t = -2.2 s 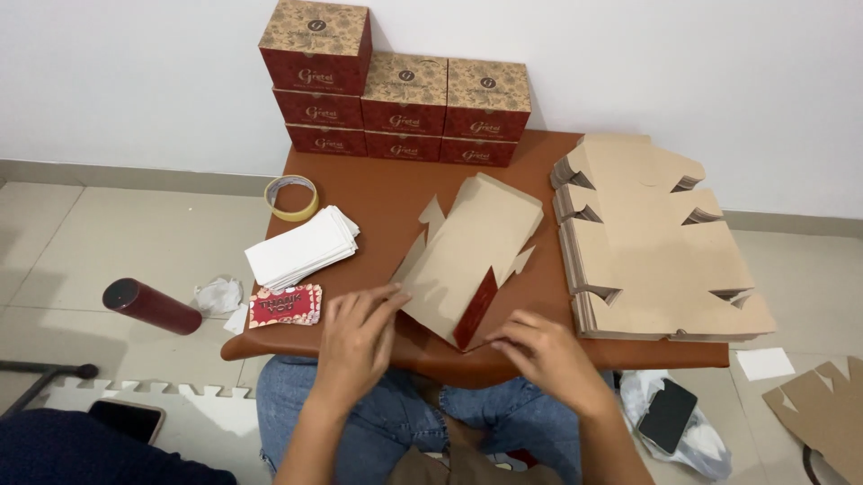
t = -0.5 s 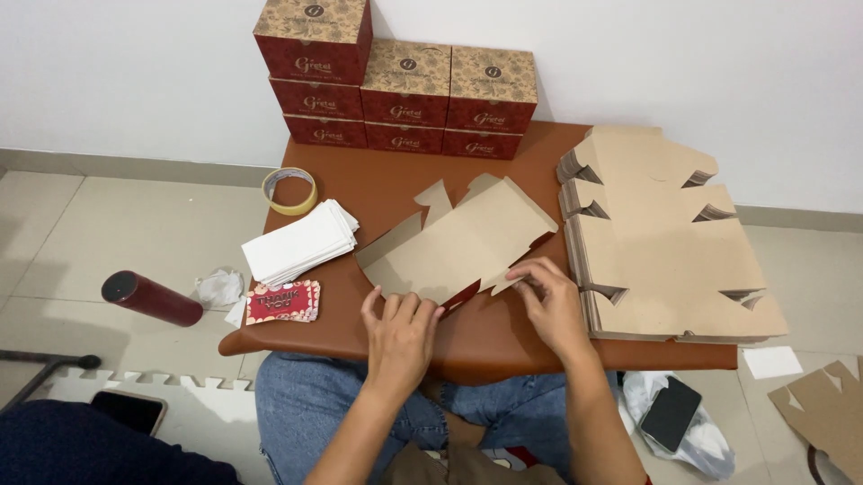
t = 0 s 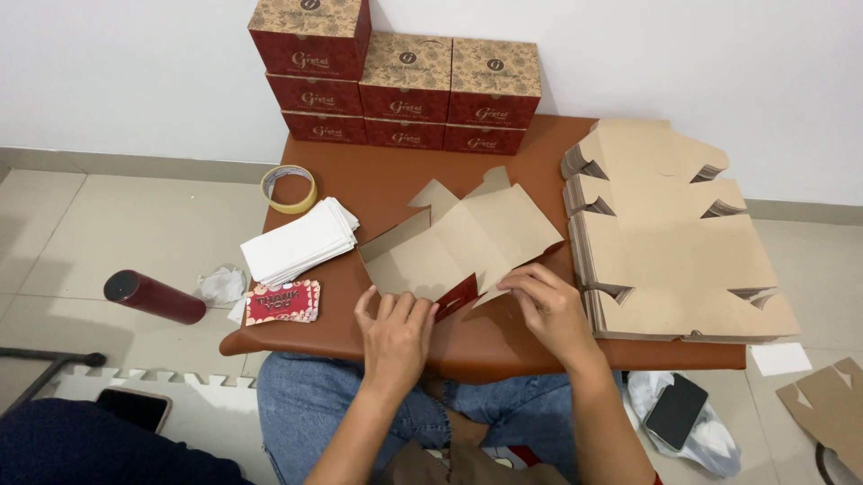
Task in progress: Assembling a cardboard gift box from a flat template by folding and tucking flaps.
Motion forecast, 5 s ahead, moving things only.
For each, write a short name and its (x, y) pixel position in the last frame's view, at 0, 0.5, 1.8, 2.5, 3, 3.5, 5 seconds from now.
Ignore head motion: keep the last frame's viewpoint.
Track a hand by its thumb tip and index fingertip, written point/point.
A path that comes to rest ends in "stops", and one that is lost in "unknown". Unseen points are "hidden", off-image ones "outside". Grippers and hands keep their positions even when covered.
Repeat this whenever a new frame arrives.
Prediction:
red and tan cardboard gift box: (458, 248) (456, 246) (474, 249) (475, 250) (478, 258) (475, 258) (478, 240)
white paper napkin: (297, 240) (297, 240) (297, 240) (297, 240) (297, 240) (297, 240) (263, 239)
left hand: (434, 305)/(427, 312) (441, 307)/(435, 313) (396, 330)/(424, 302) (447, 295)/(444, 304) (431, 309)/(452, 288) (434, 314)/(429, 314) (256, 270)/(251, 247)
right hand: (515, 288)/(500, 291) (482, 289)/(474, 296) (464, 329)/(471, 312) (483, 314)/(472, 307) (475, 321)/(466, 301) (531, 312)/(528, 304) (293, 242)/(284, 241)

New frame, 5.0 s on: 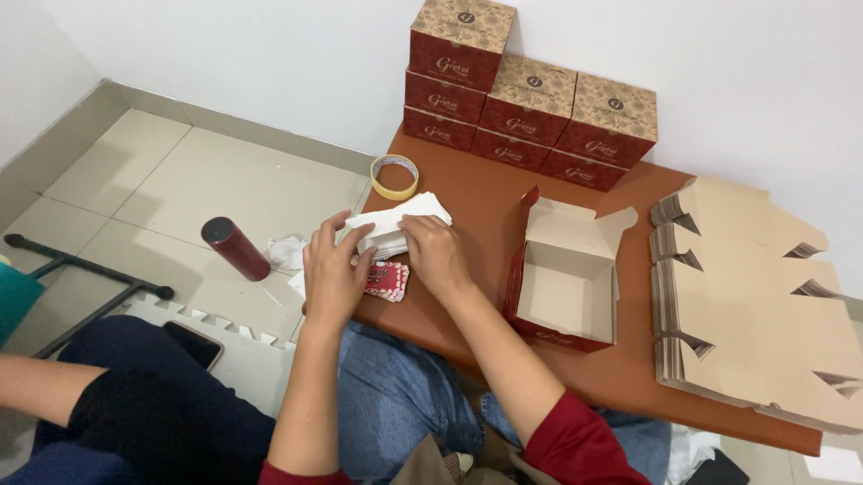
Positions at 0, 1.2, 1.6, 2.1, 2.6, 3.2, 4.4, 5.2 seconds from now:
white paper napkin: (388, 224) (567, 294) (566, 302) (559, 296) (558, 300) (565, 290) stops
red thank-you card: (384, 279) (384, 279) (384, 279) (384, 279) (384, 279) (379, 280) (474, 292) (556, 317)
left hand: (372, 251)/(373, 229) (526, 276)/(542, 266) (539, 278)/(546, 263) (527, 286)/(529, 284) (527, 288)/(534, 283) (367, 298)/(363, 281) (428, 304)/(441, 289) (529, 297)/(527, 304)
right hand: (406, 233)/(398, 230) (591, 276)/(587, 288) (586, 277)/(584, 284) (579, 301)/(576, 289) (586, 297)/(572, 285) (421, 299)/(411, 291) (506, 311)/(501, 295) (571, 325)/(574, 325)

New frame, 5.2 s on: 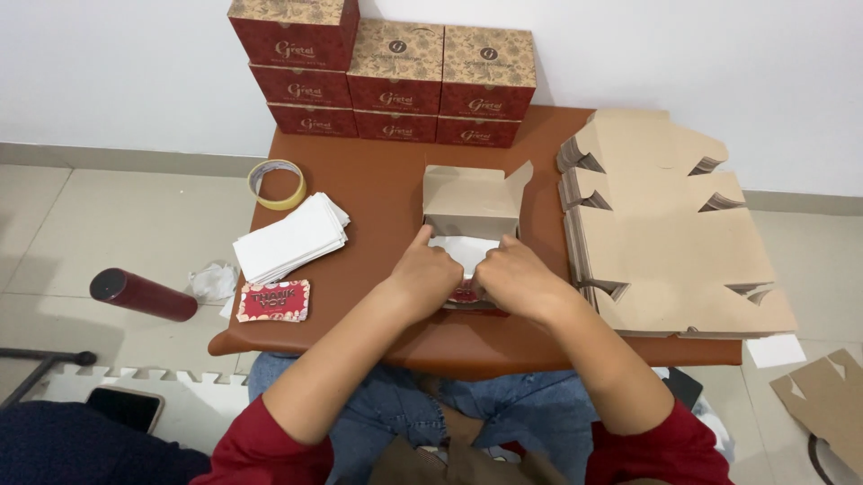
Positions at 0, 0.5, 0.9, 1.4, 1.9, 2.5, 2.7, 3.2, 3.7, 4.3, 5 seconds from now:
red and tan cardboard gift box: (471, 236) (469, 243) (466, 228) (473, 252) (475, 263) stops
left hand: (439, 273)/(440, 281) (441, 218)/(440, 217) (411, 186)/(387, 151) (411, 238)/(409, 217) (410, 276)/(411, 230) (418, 283)/(424, 233) (418, 281)/(425, 231) (419, 277)/(422, 233) (420, 285)/(421, 237) (417, 298)/(430, 272) (426, 306)/(429, 289)
right hand: (486, 291)/(489, 290) (515, 169)/(527, 157) (538, 189)/(537, 150) (539, 245)/(547, 212) (540, 272)/(527, 227) (536, 279)/(516, 236) (534, 275)/(517, 234) (534, 271)/(524, 235) (533, 278)/(521, 241) (531, 298)/(516, 259) (529, 304)/(523, 290)

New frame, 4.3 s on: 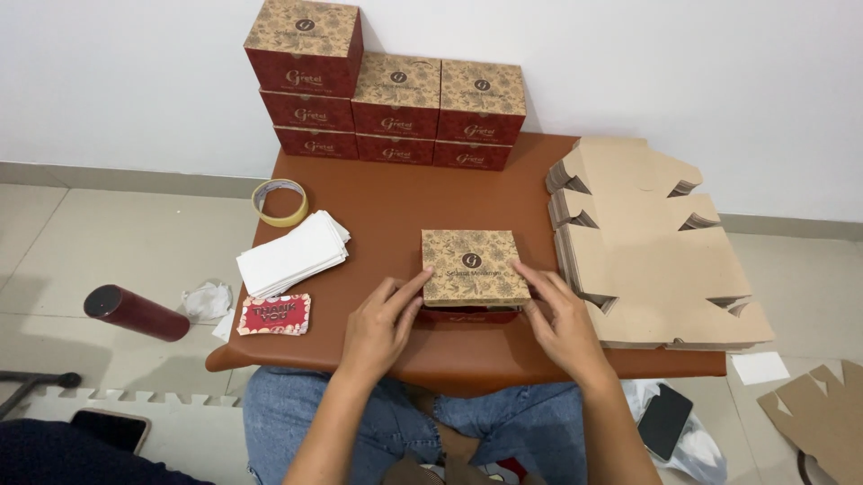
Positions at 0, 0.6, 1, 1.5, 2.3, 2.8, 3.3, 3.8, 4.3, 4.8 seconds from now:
red and tan cardboard gift box: (472, 273) (470, 273) (470, 270) (470, 269) (418, 92) (399, 54) (398, 45) stops
left hand: (418, 301)/(431, 276) (427, 308)/(430, 292) (424, 307)/(430, 302) (424, 307)/(428, 303) (362, 114)/(366, 100) (356, 65)/(352, 58) (354, 49)/(352, 46) (435, 267)/(431, 235) (463, 310)/(463, 278) (563, 324)/(569, 275)
right hand: (526, 301)/(511, 264) (523, 307)/(517, 293) (525, 305)/(516, 298) (524, 309)/(514, 300) (464, 128)/(462, 116) (444, 73)/(437, 65) (445, 63)/(437, 57) (468, 284)/(470, 245) (477, 305)/(475, 271) (602, 318)/(608, 289)

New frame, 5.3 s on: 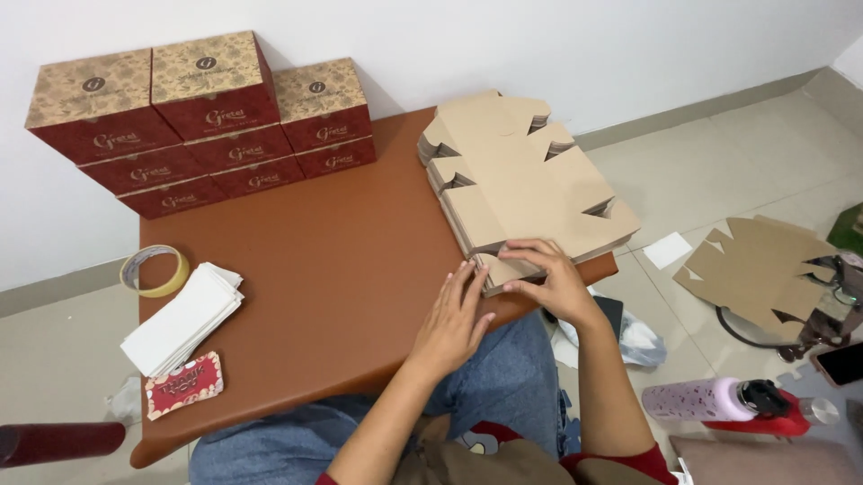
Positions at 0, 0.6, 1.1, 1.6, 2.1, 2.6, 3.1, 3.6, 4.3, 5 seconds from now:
flat cardboard box template: (526, 186) (530, 181) (453, 239) (350, 280) (342, 274) (341, 272) (339, 270) (344, 269) (344, 313) (346, 296)
left hand: (490, 316)/(483, 266) (493, 320)/(496, 282) (411, 362)/(366, 324) (315, 407)/(320, 391) (285, 395)/(293, 377) (288, 359)/(266, 326) (326, 362)/(302, 325) (335, 365)/(316, 331) (264, 439)/(271, 427) (278, 356)/(236, 332)
right hand: (501, 291)/(500, 257) (537, 264)/(527, 256) (446, 338)/(432, 330) (332, 413)/(320, 393) outside (385, 381)/(349, 362) (325, 390)/(332, 333) (374, 349)/(377, 304) (457, 364)/(430, 353) (383, 351)/(380, 312)

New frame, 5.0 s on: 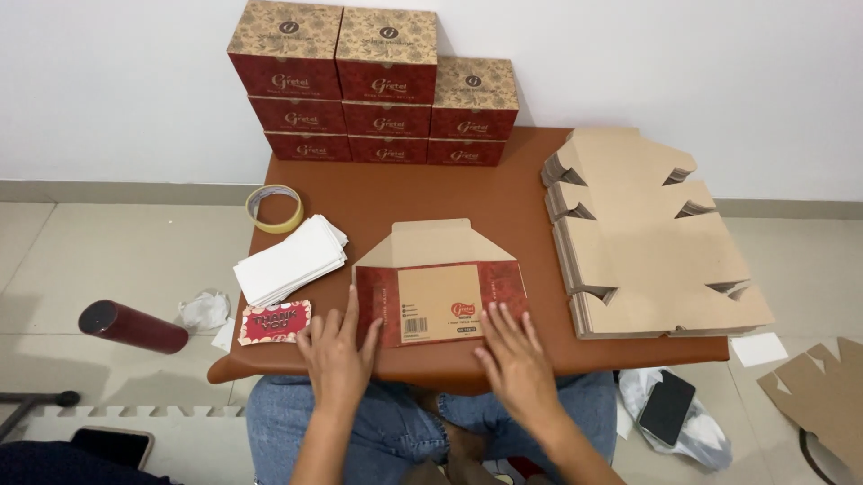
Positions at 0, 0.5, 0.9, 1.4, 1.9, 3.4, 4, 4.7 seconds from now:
flat cardboard box template: (437, 286) (440, 288) (432, 294) (447, 293) (448, 291) (482, 309) (437, 313) (437, 311)
left hand: (377, 321)/(349, 288) (369, 326)/(354, 288) (403, 358)/(387, 337) (421, 302)/(389, 263) (440, 316)/(428, 279) (384, 338)/(373, 282) (395, 338)/(381, 305) (427, 356)/(377, 303)
right hand: (476, 348)/(483, 311) (399, 350)/(386, 330) (487, 307)/(486, 274) (461, 377)/(463, 342) (482, 342)/(494, 305) (584, 303)/(586, 287) (464, 346)/(476, 298) (453, 354)/(479, 295)

